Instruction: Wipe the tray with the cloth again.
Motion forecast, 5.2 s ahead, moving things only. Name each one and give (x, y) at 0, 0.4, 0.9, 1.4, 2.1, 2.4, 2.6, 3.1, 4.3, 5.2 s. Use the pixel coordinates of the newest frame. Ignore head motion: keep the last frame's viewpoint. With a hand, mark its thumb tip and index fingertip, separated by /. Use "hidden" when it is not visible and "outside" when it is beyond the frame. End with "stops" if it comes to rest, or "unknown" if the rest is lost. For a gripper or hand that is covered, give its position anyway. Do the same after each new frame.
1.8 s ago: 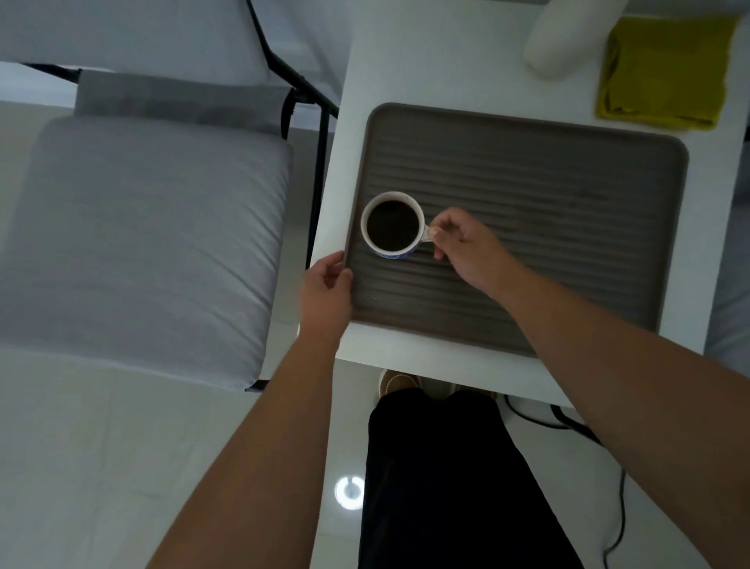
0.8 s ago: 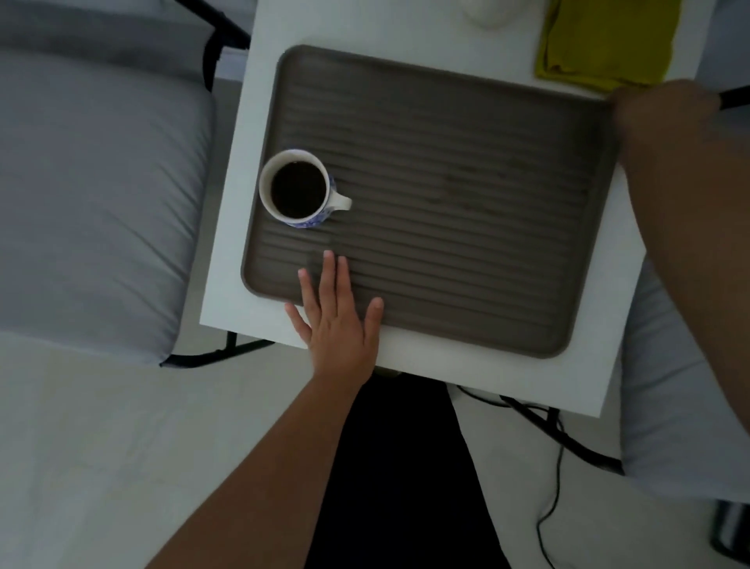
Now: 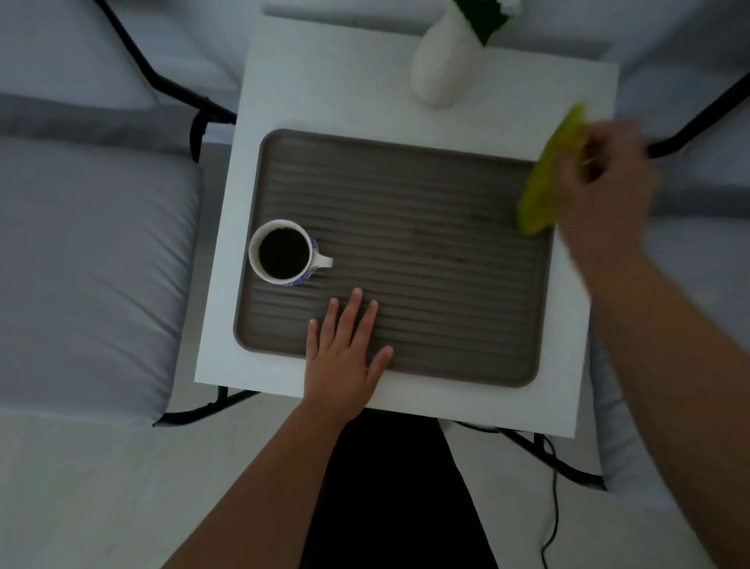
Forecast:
yellow cloth: hidden (448, 222) (455, 237) (409, 231) (415, 261) (504, 257) (460, 220) (500, 234) (456, 273) (509, 305)

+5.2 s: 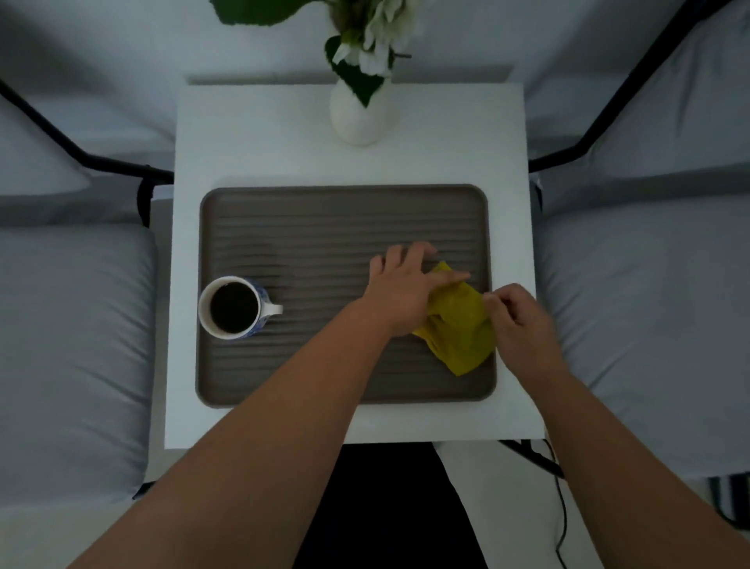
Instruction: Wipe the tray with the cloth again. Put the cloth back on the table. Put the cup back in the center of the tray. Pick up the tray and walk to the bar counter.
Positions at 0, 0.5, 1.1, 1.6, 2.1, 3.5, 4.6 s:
yellow cloth: (457, 321) (476, 273) (465, 142) stops
gray-brown ribbed tray: (345, 293) (345, 293) (345, 293) (345, 293) (345, 293) (345, 293) (405, 365)
left hand: (427, 301)/(465, 274) (447, 243)/(450, 231) (405, 182)/(416, 173) (227, 257)/(224, 231) (198, 331)/(203, 303) (272, 319)/(253, 285) (157, 335)/(173, 329)
right hand: (486, 295)/(485, 310) (523, 262)/(520, 248) (514, 197)/(507, 182) (499, 283)/(500, 275) (321, 306)/(309, 292) (458, 295)/(452, 278) (600, 429)/(609, 412)

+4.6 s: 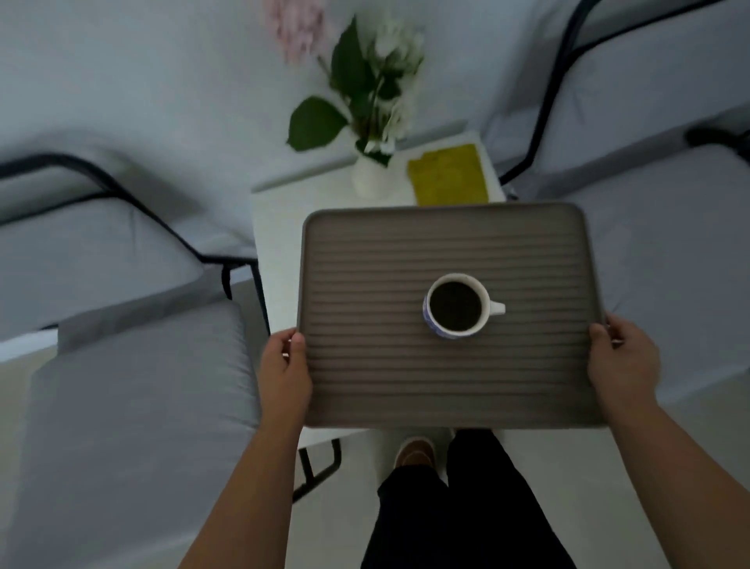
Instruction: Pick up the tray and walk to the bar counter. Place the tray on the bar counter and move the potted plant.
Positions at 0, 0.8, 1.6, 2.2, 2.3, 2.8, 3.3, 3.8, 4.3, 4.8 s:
gray-brown ribbed tray: (451, 314) outside hidden hidden hidden hidden hidden hidden hidden hidden
left hand: (295, 334)/(301, 332) outside unknown

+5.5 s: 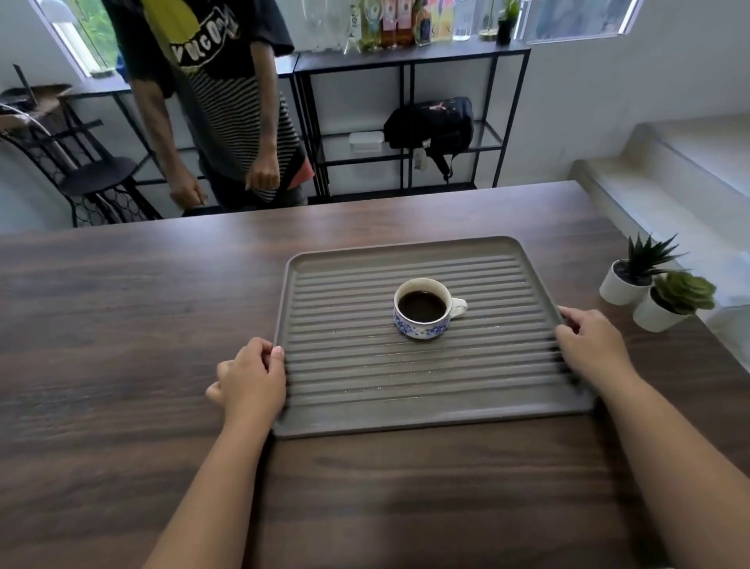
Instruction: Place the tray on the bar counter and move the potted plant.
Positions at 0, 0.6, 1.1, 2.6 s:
spiky succulent in white pot: (632, 272) (632, 272) (631, 271) (543, 176)
round succulent in white pot: (671, 302) (671, 302) (671, 301) (577, 177)
left hand: (271, 345)/(274, 357) (464, 292)/(450, 263) (632, 299)/(605, 244) (560, 189)/(531, 174)
right hand: (560, 326)/(548, 309) (700, 348)/(696, 328) (656, 326)/(698, 280) (567, 181)/(609, 155)

